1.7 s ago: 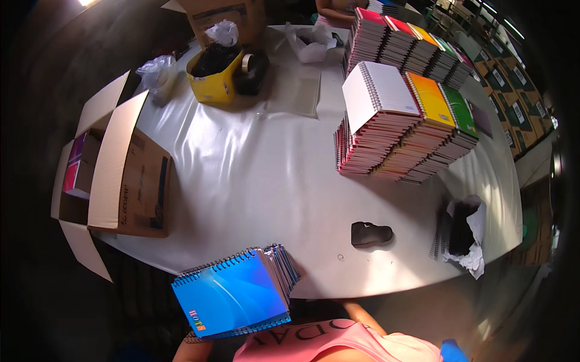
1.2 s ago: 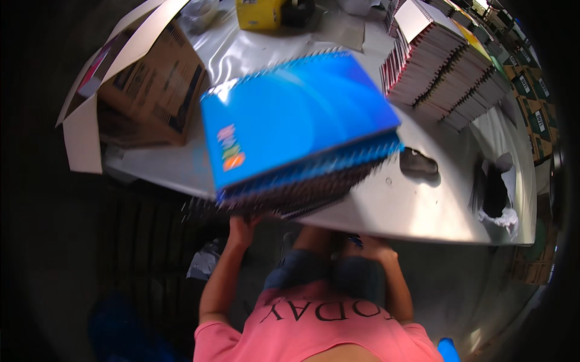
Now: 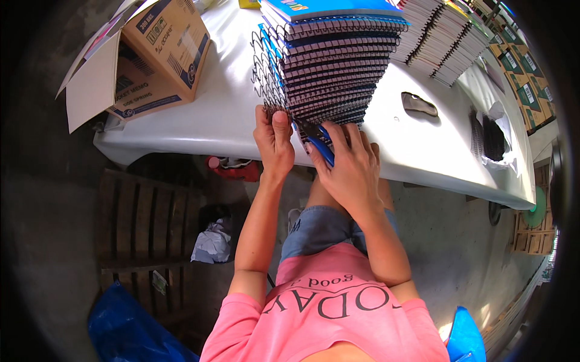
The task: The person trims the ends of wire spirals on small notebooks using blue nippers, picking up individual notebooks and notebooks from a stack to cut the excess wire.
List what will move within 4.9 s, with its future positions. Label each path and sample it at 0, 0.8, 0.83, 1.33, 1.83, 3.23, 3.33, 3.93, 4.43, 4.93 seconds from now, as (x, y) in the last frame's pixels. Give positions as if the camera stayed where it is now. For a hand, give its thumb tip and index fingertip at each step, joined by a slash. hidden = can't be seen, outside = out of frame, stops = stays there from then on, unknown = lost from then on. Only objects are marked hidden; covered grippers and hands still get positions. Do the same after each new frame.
blue-handled nippers: (315, 139) (323, 134) (322, 134) (324, 134) (316, 133) (393, 177) (378, 171) (322, 127) stops
left hand: (278, 112)/(280, 120) (274, 112)/(286, 114) (274, 112)/(286, 114) (278, 115)/(285, 113) (282, 118)/(280, 108) (186, 193)/(187, 191) (199, 172)/(197, 165) (276, 95)/(274, 85) (277, 98)/(273, 87) (278, 105)/(274, 94)
right hand: (315, 149)/(327, 126) (326, 146)/(335, 120) (325, 146)/(334, 120) (321, 145)/(331, 124) (317, 143)/(330, 118) (380, 183)/(387, 163) (367, 178)/(371, 154) (323, 142)/(332, 111) (316, 140)/(323, 120) (316, 136)/(329, 111)

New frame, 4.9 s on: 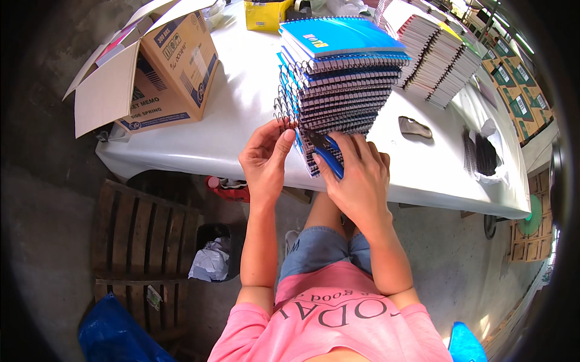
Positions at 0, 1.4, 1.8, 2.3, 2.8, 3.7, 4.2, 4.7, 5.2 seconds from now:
blue-handled nippers: (326, 152) (349, 153) (364, 166) (345, 150) (330, 144) (327, 139) (342, 137) (331, 133) (334, 128)
bunch of black wire clippings: hidden hidden hidden hidden hidden hidden (270, 144) (267, 128) (269, 129)
left hand: (289, 131)/(284, 120) (243, 165)/(244, 157) (208, 235)/(210, 237) (291, 143)/(258, 106) (287, 115)/(285, 106) (293, 126)/(287, 113) (248, 122)/(269, 109) (282, 98)/(292, 99) (284, 101)/(291, 96)
right hand: (322, 160)/(334, 137) (330, 162)/(342, 137) (349, 172)/(355, 152) (342, 162)/(350, 133) (328, 155)/(340, 128) (327, 150)/(336, 122) (336, 147)/(349, 118) (328, 145)/(338, 117) (335, 144)/(346, 110)

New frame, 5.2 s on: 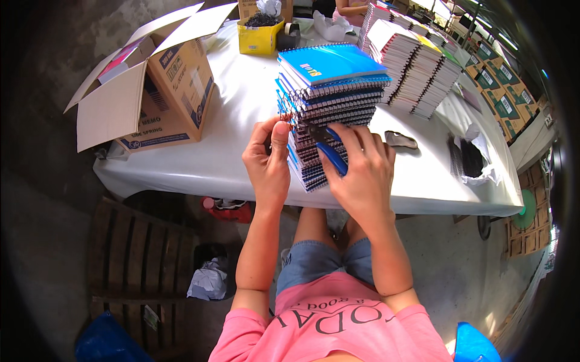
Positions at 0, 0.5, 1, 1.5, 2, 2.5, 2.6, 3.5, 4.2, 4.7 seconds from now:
blue-handled nippers: (326, 144) (327, 148) (327, 139) (340, 148) (385, 166) (352, 158) (352, 148) (342, 136) (336, 126) (344, 125)
bunch of black wire clippings: (269, 147) (268, 149) (268, 148) (234, 164) (211, 270) hidden hidden hidden hidden hidden
left hand: (282, 121)/(287, 117) (282, 123)/(285, 115) (283, 124)/(284, 112) (221, 159)/(232, 150) (198, 268)/(203, 262) (251, 177)/(238, 154) (296, 151)/(262, 116) (289, 111)/(283, 98) (292, 115)/(288, 102) (256, 120)/(269, 112)
right hand: (327, 158)/(336, 127) (319, 159)/(328, 135) (323, 152)/(337, 122) (325, 160)/(334, 131) (370, 176)/(375, 152) (350, 168)/(355, 142) (351, 157)/(356, 129) (340, 144)/(348, 117) (334, 140)/(347, 108) (337, 138)/(347, 110)

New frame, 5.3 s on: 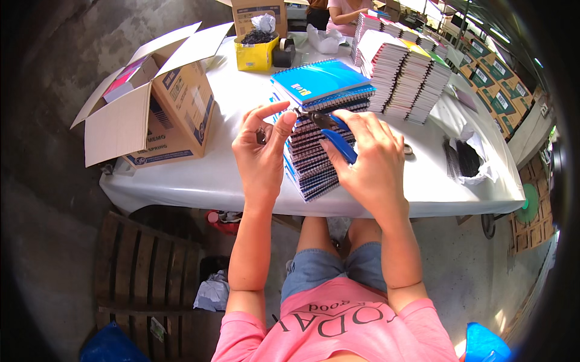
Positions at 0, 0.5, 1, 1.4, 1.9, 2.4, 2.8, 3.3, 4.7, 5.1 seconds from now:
blue-handled nippers: (333, 132) (333, 133) (386, 167) (389, 177) (344, 145) (332, 147) (329, 148) (325, 153) (321, 163) (317, 166)
bunch of black wire clippings: (261, 137) (263, 136) (228, 264) hidden hidden hidden hidden hidden hidden hidden
left hand: (290, 115)/(285, 108) (288, 112)/(287, 108) (219, 259)/(221, 255) (183, 254)/(190, 255) (295, 109)/(293, 77) (294, 98)/(298, 83) stops
right hand: (330, 145)/(341, 114) (325, 140)/(335, 119) (372, 177)/(376, 152) (387, 192)/(385, 162) (335, 163)/(332, 134) (325, 156)/(321, 129) (329, 161)/(326, 134) (318, 160)/(319, 131) (315, 174)/(322, 144) (323, 169)/(315, 157)

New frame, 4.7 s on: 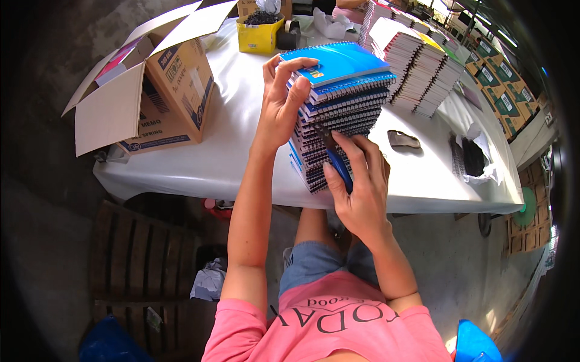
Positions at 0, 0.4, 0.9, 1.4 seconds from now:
right hand: (328, 168)/(338, 135) (337, 163)/(328, 148) (320, 170)/(322, 147) (321, 173)/(332, 142)

